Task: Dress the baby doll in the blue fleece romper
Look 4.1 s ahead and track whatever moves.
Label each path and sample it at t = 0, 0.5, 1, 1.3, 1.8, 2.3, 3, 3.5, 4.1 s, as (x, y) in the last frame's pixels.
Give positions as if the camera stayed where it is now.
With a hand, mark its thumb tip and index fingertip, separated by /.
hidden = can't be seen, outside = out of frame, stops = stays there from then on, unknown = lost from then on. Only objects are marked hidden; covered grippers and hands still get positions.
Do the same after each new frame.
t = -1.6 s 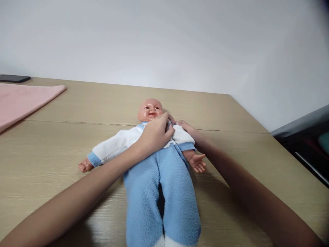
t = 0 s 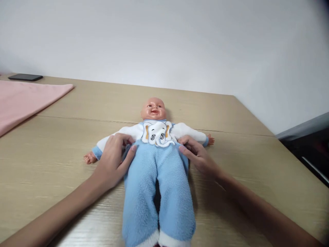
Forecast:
baby doll in blue and white romper: (157, 161) (158, 160) (158, 159) (159, 158) (159, 159) (159, 157) (166, 153) (175, 150) (165, 146)
left hand: (135, 145)/(133, 142) (133, 149)/(132, 147) (128, 146)/(127, 146) (130, 147)/(130, 143) (129, 148)/(133, 146) (190, 145)/(197, 129) (209, 124)/(218, 112) unknown
right hand: (180, 148)/(179, 150) (178, 148)/(183, 144) (185, 142)/(190, 140) (179, 142)/(181, 142) (188, 160)/(188, 154) (198, 150)/(203, 152) (197, 151)/(195, 151) (209, 152)/(197, 146) (201, 154)/(197, 147)

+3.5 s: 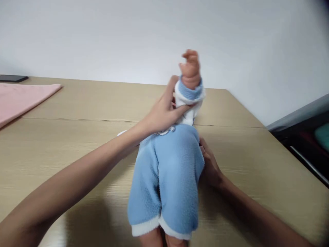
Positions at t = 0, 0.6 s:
baby doll in blue and white romper: (166, 145) (152, 142)
right hand: (198, 145)/(187, 140) (190, 148)/(186, 142)

